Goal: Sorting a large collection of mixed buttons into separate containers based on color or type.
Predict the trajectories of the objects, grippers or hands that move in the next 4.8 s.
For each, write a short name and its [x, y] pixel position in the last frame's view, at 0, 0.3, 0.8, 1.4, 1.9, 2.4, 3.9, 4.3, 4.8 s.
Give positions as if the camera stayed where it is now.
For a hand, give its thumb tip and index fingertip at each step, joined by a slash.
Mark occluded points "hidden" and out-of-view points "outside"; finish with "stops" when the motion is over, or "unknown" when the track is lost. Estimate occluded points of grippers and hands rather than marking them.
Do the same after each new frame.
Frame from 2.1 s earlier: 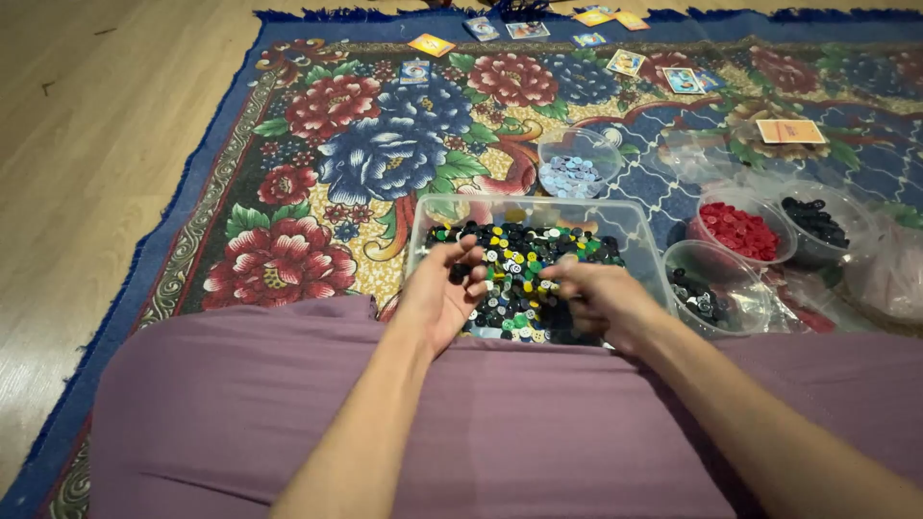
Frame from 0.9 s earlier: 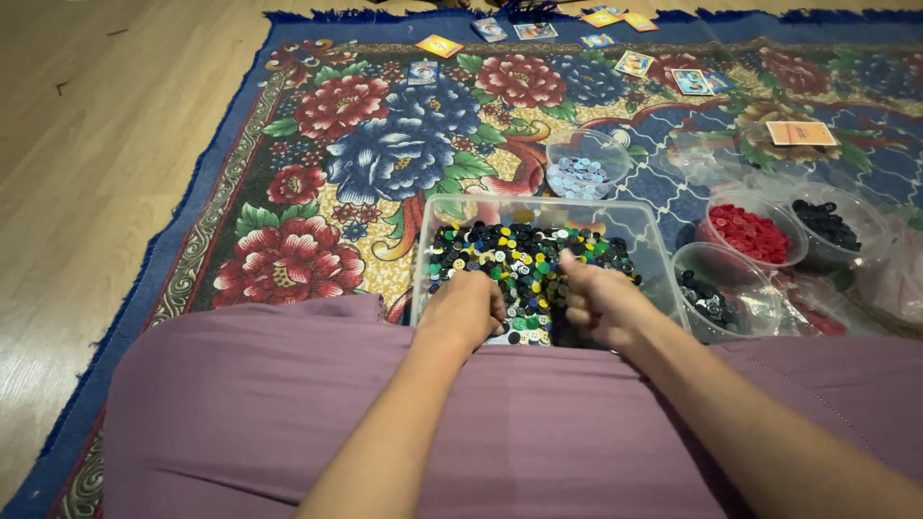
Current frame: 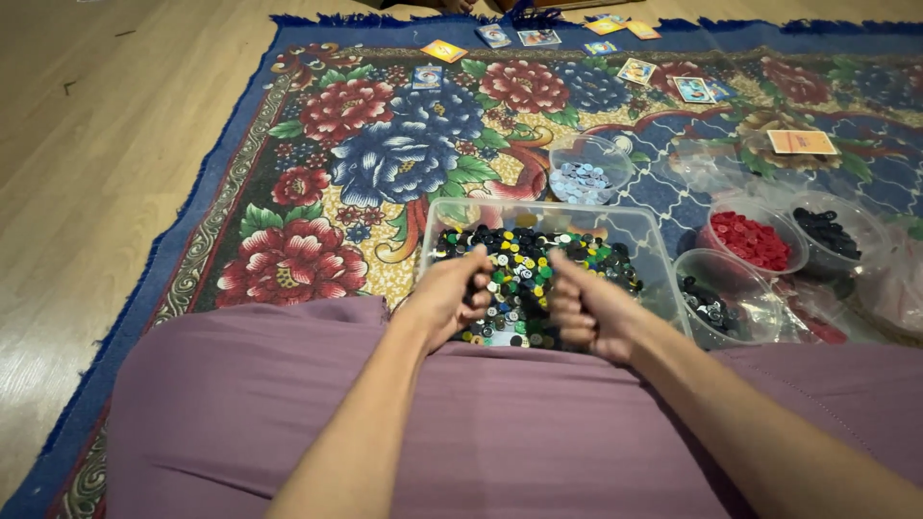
handful of dark buttons: hidden hidden hidden hidden [449, 277] hidden [428, 277] [431, 277] hidden
left hand: [480, 246]/[488, 267] [481, 267]/[491, 279] [463, 321]/[462, 310] [464, 325]/[460, 312] [450, 251]/[457, 260] [472, 252]/[493, 257] [414, 231]/[429, 247] [420, 234]/[431, 244] [669, 238]/[676, 209]
right hand: [557, 252]/[576, 293] [535, 282]/[535, 303] [514, 334]/[518, 332] [544, 274]/[535, 280] [502, 341]/[483, 321] [517, 277]/[518, 290] [466, 321]/[460, 313] [467, 301]/[471, 309] [778, 214]/[741, 246]

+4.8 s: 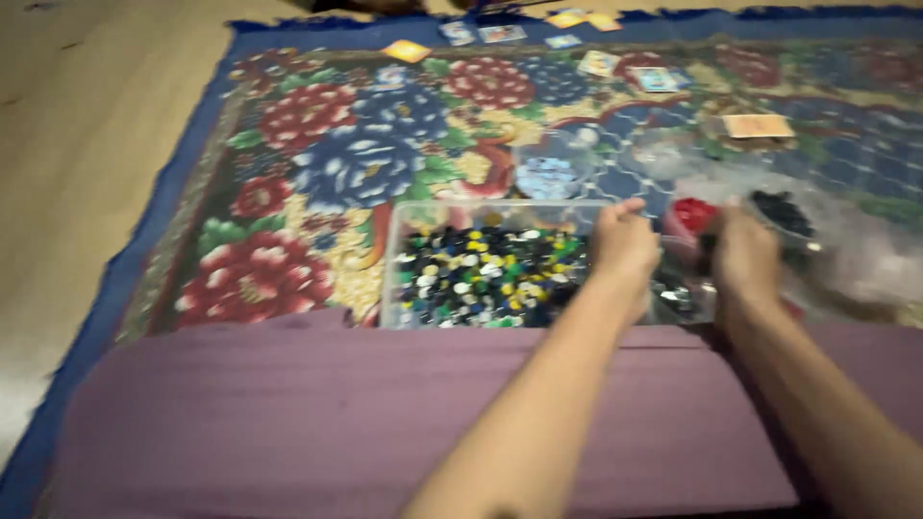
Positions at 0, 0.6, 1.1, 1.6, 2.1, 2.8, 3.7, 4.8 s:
left hand: [635, 233]/[641, 204] [679, 248]/[696, 253] [441, 315]/[430, 292] [436, 318]/[439, 304] [437, 299]/[444, 280] [442, 316]/[443, 303] [439, 247]/[444, 254] [441, 319]/[443, 303]
right hand: [737, 205]/[704, 238] [698, 255]/[714, 247] [596, 274]/[581, 252] [475, 326]/[468, 311] [502, 285]/[501, 284] [477, 312]/[468, 303] [568, 251]/[556, 258] [552, 258]/[547, 259]

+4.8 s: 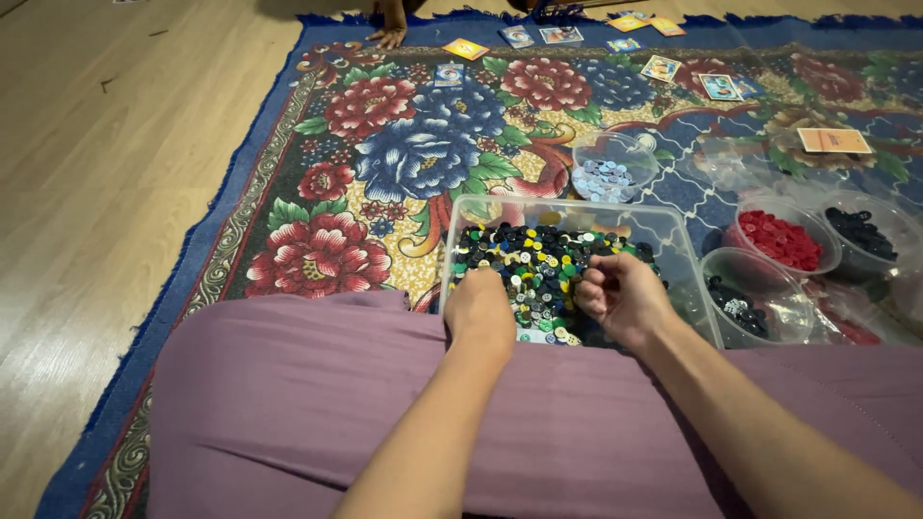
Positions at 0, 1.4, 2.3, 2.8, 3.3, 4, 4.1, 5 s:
left hand: [483, 310]/[485, 295] [459, 212]/[496, 203] [516, 266]/[527, 272] [496, 261]/[510, 273] [487, 298]/[489, 295] [499, 278]/[493, 274] [502, 259]/[504, 273] [514, 276]/[519, 287]
right hand: [601, 256]/[595, 257] [544, 305]/[545, 310] [616, 246]/[618, 259] [589, 263]/[593, 287] [544, 313]/[535, 301] [585, 261]/[595, 271] [601, 253]/[601, 262] [543, 297]/[540, 292]

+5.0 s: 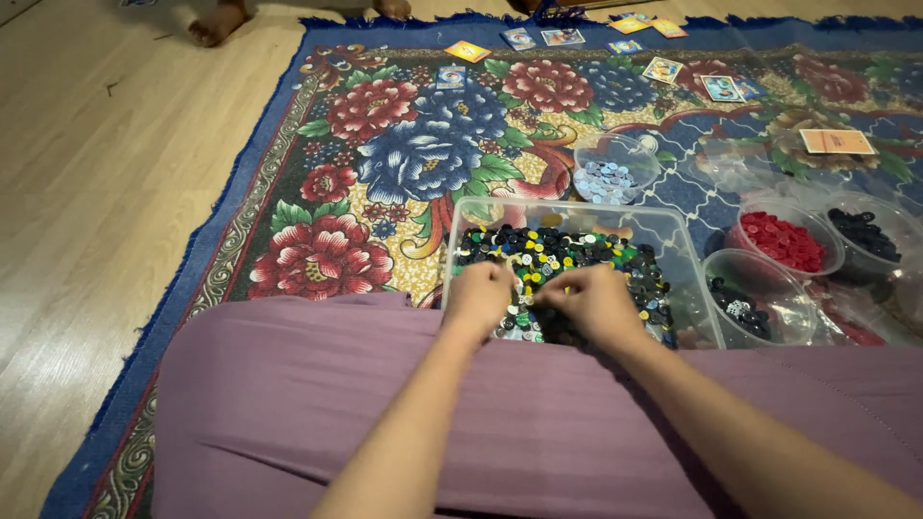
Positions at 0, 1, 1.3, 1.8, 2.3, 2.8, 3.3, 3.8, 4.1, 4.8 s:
left hand: [515, 279]/[519, 290] [497, 311]/[494, 303] [483, 302]/[485, 292] [482, 295]/[490, 285] [492, 253]/[491, 260] [494, 258]/[505, 262] [489, 317]/[497, 307] [484, 320]/[491, 314] [484, 314]/[494, 309] [487, 312]/[497, 302]
right hand: [544, 300]/[541, 295] [581, 257]/[571, 258] [615, 245]/[603, 271] [581, 262]/[578, 279] [554, 294]/[561, 276] [567, 276]/[569, 278] [571, 269]/[578, 290] [557, 280]/[561, 282] [598, 255]/[597, 270] [550, 296]/[553, 289]

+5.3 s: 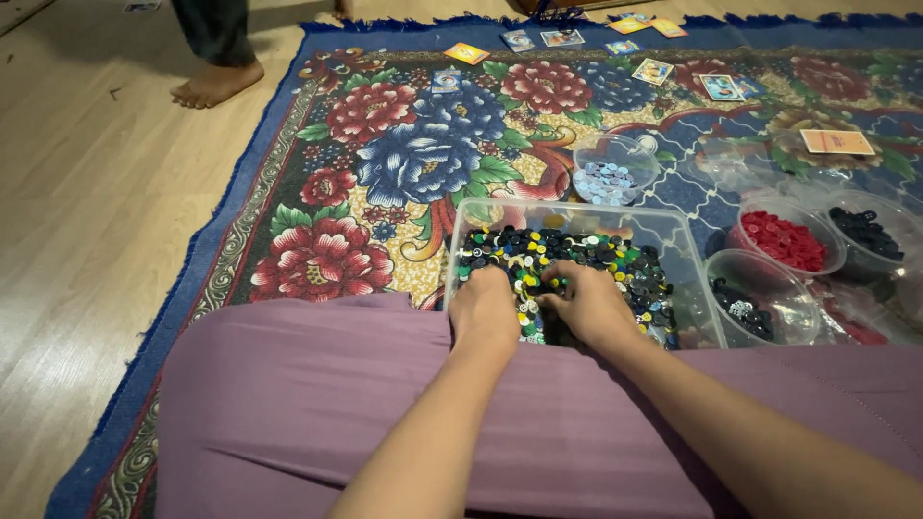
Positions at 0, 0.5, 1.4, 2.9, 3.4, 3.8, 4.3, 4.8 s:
left hand: [505, 304]/[496, 298] [515, 285]/[495, 276] [507, 241]/[489, 264] [549, 307]/[552, 304] [495, 240]/[494, 253] [485, 242]/[507, 244] [523, 289]/[524, 297] [491, 245]/[493, 257]
right hand: [548, 304]/[543, 286] [549, 303]/[542, 295] [615, 233]/[605, 269] [618, 246]/[605, 258] [559, 291]/[553, 282] [628, 251]/[632, 260] [589, 252]/[584, 265] [562, 280]/[560, 270]

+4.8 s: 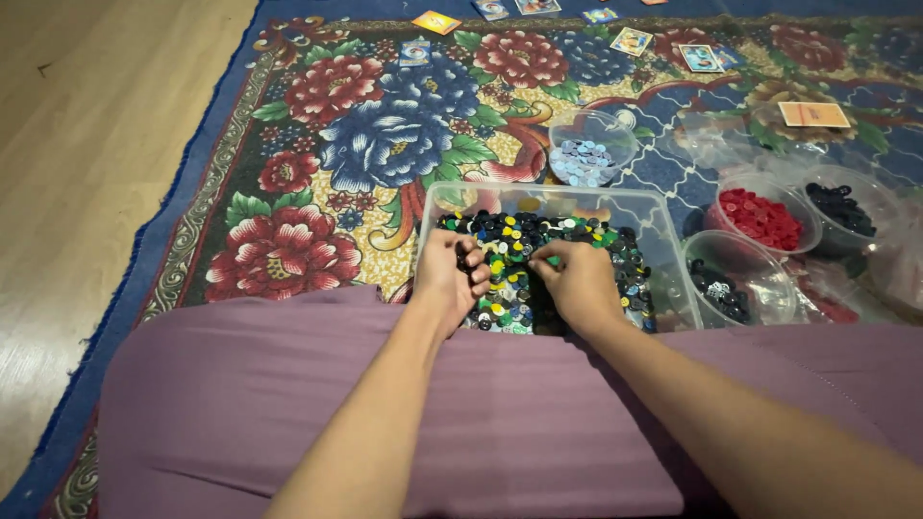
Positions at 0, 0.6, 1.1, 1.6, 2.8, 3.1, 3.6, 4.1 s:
left hand: [459, 234]/[461, 246] [666, 203]/[697, 184] [727, 184]/[700, 210] [653, 48]/[654, 86] [514, 144]/[508, 151] [539, 144]/[526, 146] [475, 253]/[477, 262] [460, 306]/[460, 303]
right hand: [535, 269]/[532, 258] [748, 191]/[732, 208] [738, 214]/[755, 232] [689, 248]/[693, 221] [558, 287]/[564, 256] [598, 274]/[581, 263] [596, 289]/[581, 277] [573, 307]/[573, 299]

